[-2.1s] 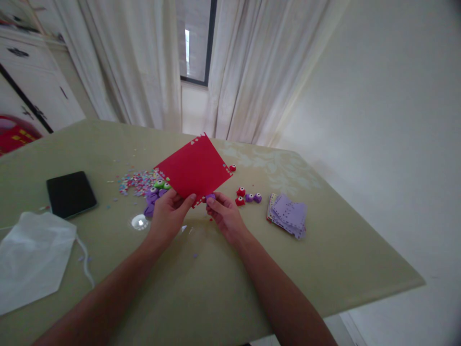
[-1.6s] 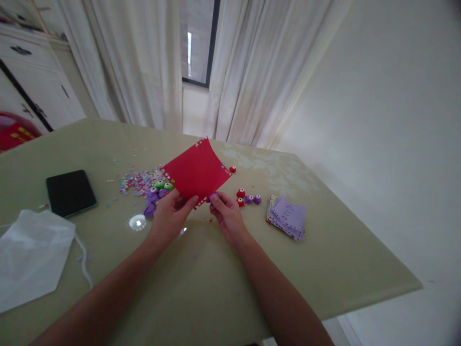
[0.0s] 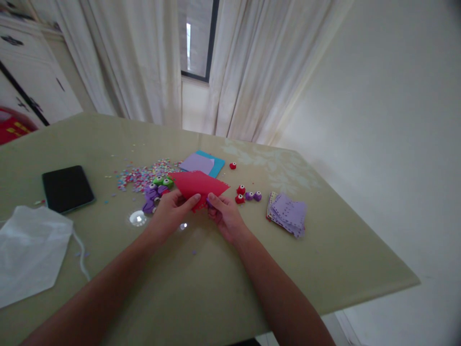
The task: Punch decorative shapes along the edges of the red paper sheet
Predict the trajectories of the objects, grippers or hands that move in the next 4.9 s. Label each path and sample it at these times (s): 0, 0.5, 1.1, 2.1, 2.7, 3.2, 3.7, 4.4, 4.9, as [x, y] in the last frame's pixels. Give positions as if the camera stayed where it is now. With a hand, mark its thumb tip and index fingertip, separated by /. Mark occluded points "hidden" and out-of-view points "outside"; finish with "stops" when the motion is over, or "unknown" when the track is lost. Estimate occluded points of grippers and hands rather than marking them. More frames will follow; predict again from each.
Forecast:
red paper sheet: [198, 186] [198, 184] [198, 185] [205, 184] [185, 165] [197, 170] stops
purple craft punch: [210, 203] [209, 203] [209, 204] [236, 186] [221, 193] [214, 195] stops
left hand: [205, 195]/[202, 196] [204, 194]/[200, 198] [205, 194]/[201, 196] [204, 199]/[203, 195] [190, 185]/[186, 189] [192, 187]/[189, 196] stops
right hand: [208, 194]/[210, 205] [207, 195]/[210, 205] [206, 195]/[210, 206] [241, 177]/[234, 182] [222, 189]/[216, 188] [215, 190]/[212, 194] [217, 188]/[213, 194] [215, 189]/[212, 195] [214, 191]/[212, 196]

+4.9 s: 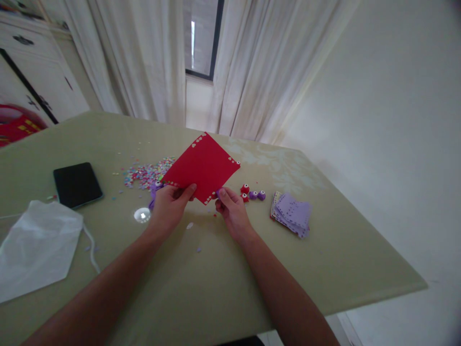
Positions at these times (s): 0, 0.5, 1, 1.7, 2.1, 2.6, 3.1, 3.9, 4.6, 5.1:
red paper sheet: [201, 168] [203, 171] [205, 172] [206, 173] [207, 173] [200, 168] [207, 174] [187, 165] [197, 168] [196, 167]
purple craft punch: [218, 194] [215, 197] [214, 198] [213, 200] [213, 202] [234, 187] [247, 181] [216, 193] stops
left hand: [197, 185]/[194, 193] [207, 193]/[205, 194] [208, 193]/[204, 193] [208, 192]/[205, 195] [208, 193]/[205, 196] [205, 189]/[201, 190] [202, 186]/[197, 190] [195, 182]/[193, 183] [199, 186]/[195, 188] [198, 185]/[194, 185]
right hand: [219, 189]/[216, 195] [211, 195]/[211, 198] [216, 191]/[214, 201] [213, 193]/[212, 204] [211, 194]/[212, 204] [233, 181]/[230, 188] [251, 177]/[247, 178] [212, 193]/[212, 192] [217, 191]/[215, 193] [217, 191]/[215, 193]

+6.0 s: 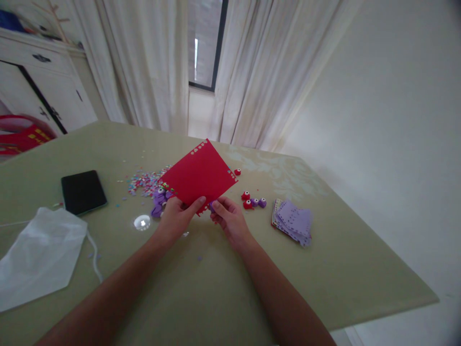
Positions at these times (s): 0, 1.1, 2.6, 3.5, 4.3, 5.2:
red paper sheet: [199, 176] [207, 180] [209, 182] [201, 176] [200, 175] [158, 157]
purple craft punch: [212, 208] [213, 209] [212, 212] [225, 204] [221, 208] [239, 201]
left hand: [207, 198]/[204, 200] [211, 199]/[207, 207] [213, 202]/[208, 208] [206, 195]/[202, 207] [205, 198]/[202, 203] [166, 179]/[175, 191]
right hand: [212, 201]/[213, 203] [214, 201]/[212, 207] [211, 203]/[211, 213] [226, 192]/[222, 197] [213, 206]/[215, 205] [209, 200]/[206, 189]

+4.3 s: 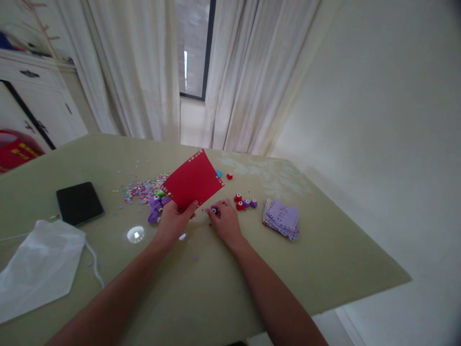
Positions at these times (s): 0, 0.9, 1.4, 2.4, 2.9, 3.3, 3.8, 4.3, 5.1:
red paper sheet: [194, 181] [153, 166] [159, 168] [183, 178] [194, 180] [197, 182] [201, 188] stops
purple craft punch: [215, 210] [231, 203] stops
green craft punch: hidden [184, 197] [202, 206] [215, 205] stops
left hand: [199, 202]/[196, 207] [162, 186]/[170, 197] [165, 187]/[172, 196] [189, 193]/[192, 209] [198, 198]/[196, 213] [197, 198]/[194, 215] [199, 200]/[197, 215] [204, 202]/[200, 211] [201, 202]/[196, 213]
right hand: [207, 209]/[209, 208] [203, 204]/[200, 194] [195, 206]/[198, 206] [207, 208]/[211, 198] [215, 196]/[210, 205] [214, 197]/[210, 210] [216, 196]/[213, 208] stops

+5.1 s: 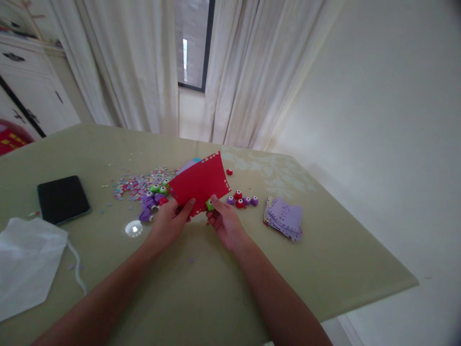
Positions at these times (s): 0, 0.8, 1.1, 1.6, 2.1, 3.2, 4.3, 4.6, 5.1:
red paper sheet: [200, 185] [204, 188] [205, 188] [198, 182] [213, 182] [199, 175] [198, 175] [203, 177] [205, 181]
green craft punch: [210, 205] [209, 210] [209, 210] [235, 194] [238, 193] [209, 208] stops
left hand: [198, 200]/[192, 212] [199, 201]/[192, 216] [198, 202]/[193, 216] [194, 197]/[187, 213] [199, 202]/[198, 209] [196, 199]/[191, 209] [198, 200]/[196, 206] [200, 202]/[199, 205] [202, 204]/[202, 205]
right hand: [210, 195]/[210, 204] [206, 199]/[209, 212] [206, 199]/[208, 212] [237, 185]/[230, 193] [240, 185]/[230, 186] [210, 198]/[206, 212] [212, 197]/[208, 212] stops

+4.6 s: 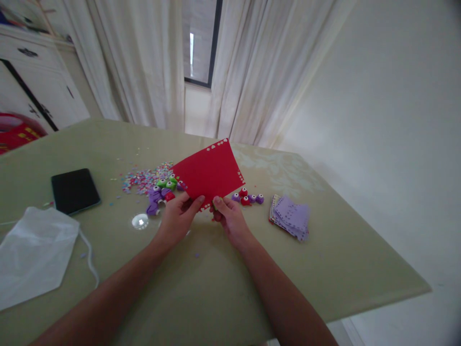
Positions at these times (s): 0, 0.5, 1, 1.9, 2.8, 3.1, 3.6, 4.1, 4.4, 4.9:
red paper sheet: [209, 173] [211, 177] [211, 177] [176, 156] [198, 168] [199, 168] [202, 171] [208, 174] [211, 177] [213, 178]
purple craft punch: [236, 197] [236, 197] [236, 197] hidden [219, 198] [216, 200] stops
left hand: [206, 198]/[205, 201] [208, 200]/[208, 201] [208, 200]/[208, 202] [185, 184]/[181, 193] [201, 192]/[195, 201] [201, 192]/[195, 202] [202, 194]/[197, 204] [203, 196]/[200, 203] [205, 198]/[204, 202] [207, 199]/[207, 201]
right hand: [215, 196]/[212, 210] [217, 194]/[214, 211] [216, 196]/[214, 211] [218, 199]/[218, 196] [212, 201]/[215, 194] [211, 200]/[215, 196] [216, 196]/[214, 201] [217, 195]/[215, 202] [215, 197]/[217, 204] [215, 195]/[218, 207]

